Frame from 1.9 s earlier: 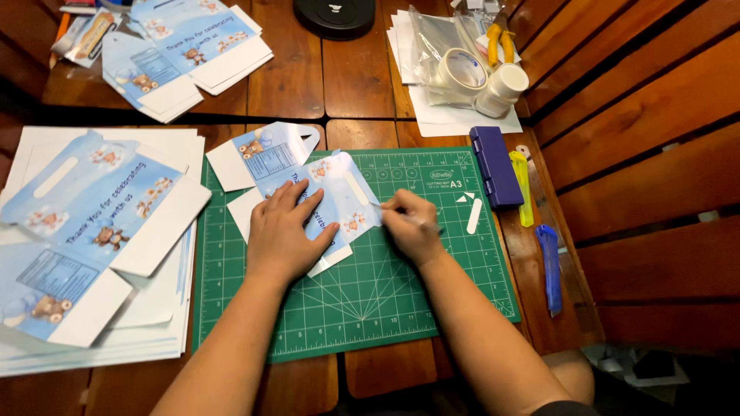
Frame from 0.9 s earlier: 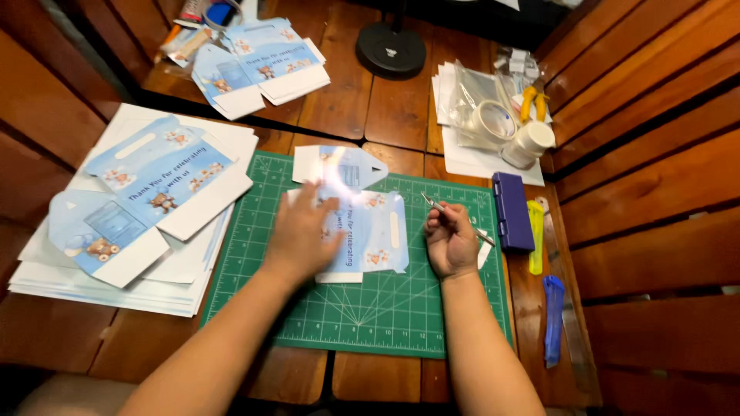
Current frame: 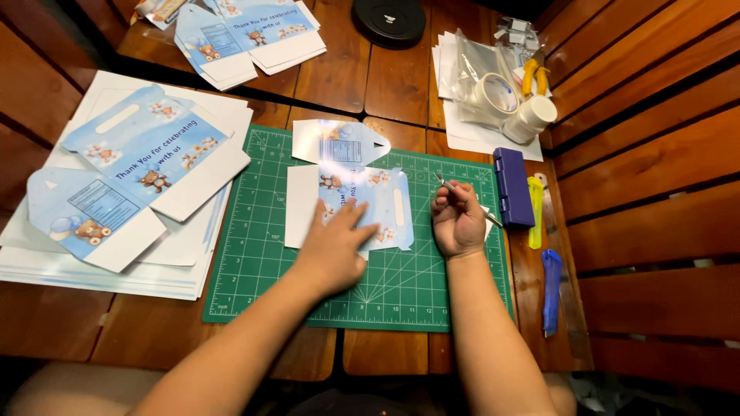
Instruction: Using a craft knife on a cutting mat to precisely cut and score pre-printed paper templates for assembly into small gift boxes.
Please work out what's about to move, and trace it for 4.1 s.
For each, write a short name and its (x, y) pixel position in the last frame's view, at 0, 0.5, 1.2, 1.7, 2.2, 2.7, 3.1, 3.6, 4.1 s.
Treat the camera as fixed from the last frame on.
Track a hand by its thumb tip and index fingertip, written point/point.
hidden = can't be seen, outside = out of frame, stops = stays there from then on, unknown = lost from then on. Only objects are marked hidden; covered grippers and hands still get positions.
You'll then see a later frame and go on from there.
blue teddy-bear gift box template: (347, 187) (345, 181) (338, 165) stops
silver craft knife: (471, 202) (470, 202) (447, 212) (418, 238) (414, 241) (412, 242) (410, 243) (411, 243) (417, 241)
left hand: (355, 258)/(379, 230) (345, 243)/(363, 210) (340, 237)/(361, 200) (353, 226)/(364, 211) stops
right hand: (457, 187)/(456, 186) (451, 187)/(452, 186) (421, 195)/(423, 192) (396, 225)/(396, 221) (393, 227)/(395, 223) stops

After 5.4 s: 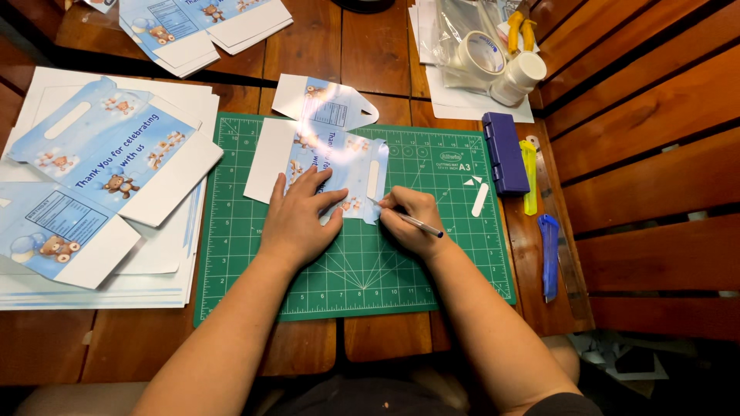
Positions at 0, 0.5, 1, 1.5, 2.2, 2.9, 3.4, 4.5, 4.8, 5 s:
blue teddy-bear gift box template: (320, 148) (319, 149) (320, 150) (318, 150) (319, 151) (318, 150) (322, 148) (355, 148) stops
silver craft knife: (407, 218) (409, 216) (411, 212) (415, 207) (416, 202) (415, 139) (394, 98) (449, 187) (396, 206) (393, 203)
left hand: (338, 212)/(347, 196) (338, 213)/(347, 196) (338, 212)/(347, 195) (338, 212)/(347, 195) (337, 212)/(346, 196) (347, 223)/(344, 194) (328, 209)/(331, 193) (321, 199)/(322, 181) stops
right hand: (385, 210)/(385, 211) (385, 209)/(385, 209) (388, 207)/(387, 208) (387, 207)/(388, 204) (391, 205)/(388, 202) (391, 127)/(388, 116) (377, 105)/(380, 91) (443, 158)/(423, 151) (366, 198)/(363, 189) (362, 199)/(359, 193)

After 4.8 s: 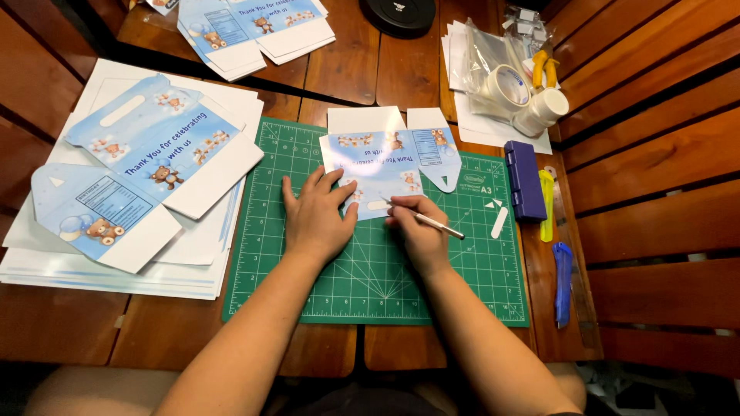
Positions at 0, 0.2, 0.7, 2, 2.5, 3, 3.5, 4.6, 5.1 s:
silver craft knife: (424, 220) (422, 216) (411, 227) (402, 237) (403, 239) (404, 238) (407, 237) stops
right hand: (396, 209)/(394, 200) (393, 210)/(389, 203) (384, 215)/(385, 212) (381, 221)/(383, 223) (382, 222)/(383, 226) (382, 223)/(385, 226) stops

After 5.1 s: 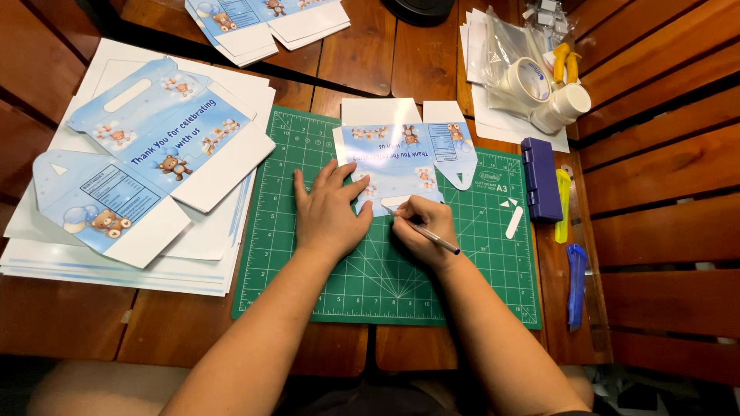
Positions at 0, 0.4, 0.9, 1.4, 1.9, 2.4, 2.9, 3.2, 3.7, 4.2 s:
silver craft knife: (423, 231) (425, 230) (428, 229) (431, 222) (433, 218) (435, 215) (435, 211) (435, 209) (436, 208) (466, 178)
right hand: (397, 218)/(401, 222) (398, 220)/(401, 221) (400, 218)/(402, 219) (400, 217)/(405, 216) (404, 216)/(407, 215) (405, 215)/(406, 213) (406, 213)/(407, 211) (405, 213)/(406, 211) (405, 211)/(407, 210) (439, 173)/(441, 177)

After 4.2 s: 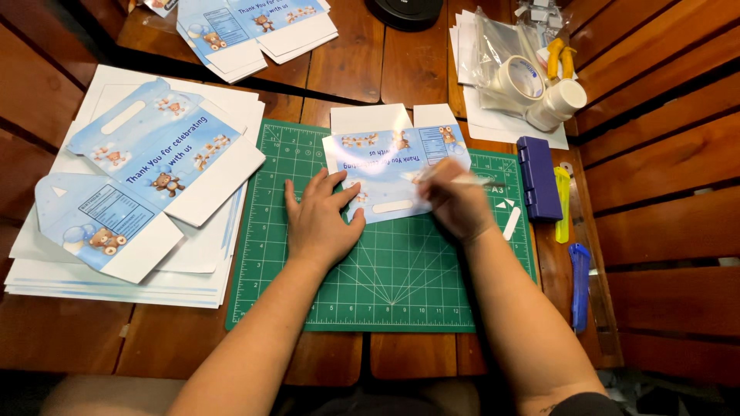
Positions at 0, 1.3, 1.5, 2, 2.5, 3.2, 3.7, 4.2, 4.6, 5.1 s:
blue teddy-bear gift box template: (394, 158) (413, 165) (434, 135) (422, 145) (417, 154) (407, 165) stops
silver craft knife: (456, 181) (514, 187) (512, 225) (492, 235) (483, 236) (396, 202) (390, 195) (391, 194) (390, 193) (408, 191)
left hand: (359, 213)/(359, 189) (353, 208)/(347, 186) (335, 179)/(311, 164) (344, 166)/(350, 171) (354, 174)/(353, 171) (360, 187)/(359, 176) (359, 187)/(357, 184) (351, 184)/(354, 191) (352, 185)/(353, 190) (349, 181)/(351, 185)
right hand: (428, 178)/(431, 181) (476, 177)/(492, 172) (476, 190)/(499, 197) (466, 200)/(483, 209) (462, 203)/(477, 211) (369, 188)/(378, 185) (362, 181)/(371, 178) (360, 182)/(373, 180) (358, 181)/(371, 178) (374, 169)/(382, 167)

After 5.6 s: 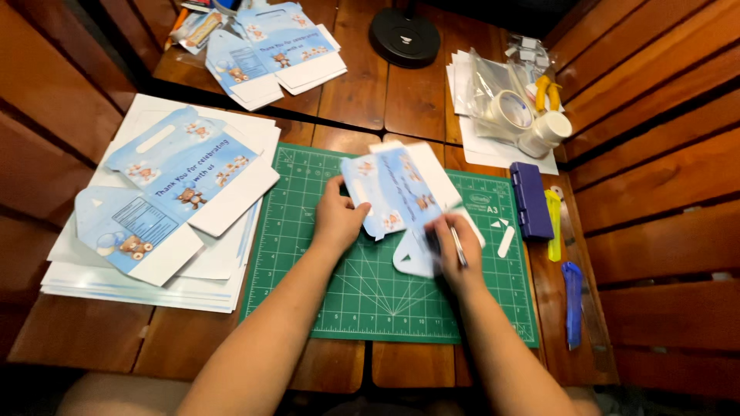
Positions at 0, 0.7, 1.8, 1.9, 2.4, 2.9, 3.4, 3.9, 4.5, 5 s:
blue teddy-bear gift box template: (410, 206) (428, 221) (423, 219) stops
silver craft knife: (457, 244) (474, 284) (444, 260) (447, 259) (422, 199) (412, 215) (409, 221) stops
left hand: (367, 207)/(344, 180) (369, 226)/(369, 203) (369, 224)/(371, 215) (370, 226)/(372, 215) (380, 236)/(373, 210) stops
right hand: (440, 219)/(432, 225) (475, 258)/(453, 251) (442, 248)/(429, 234) (436, 243)/(430, 232) (392, 190)/(394, 184) (389, 204)/(387, 199) (390, 210)/(387, 206) stops

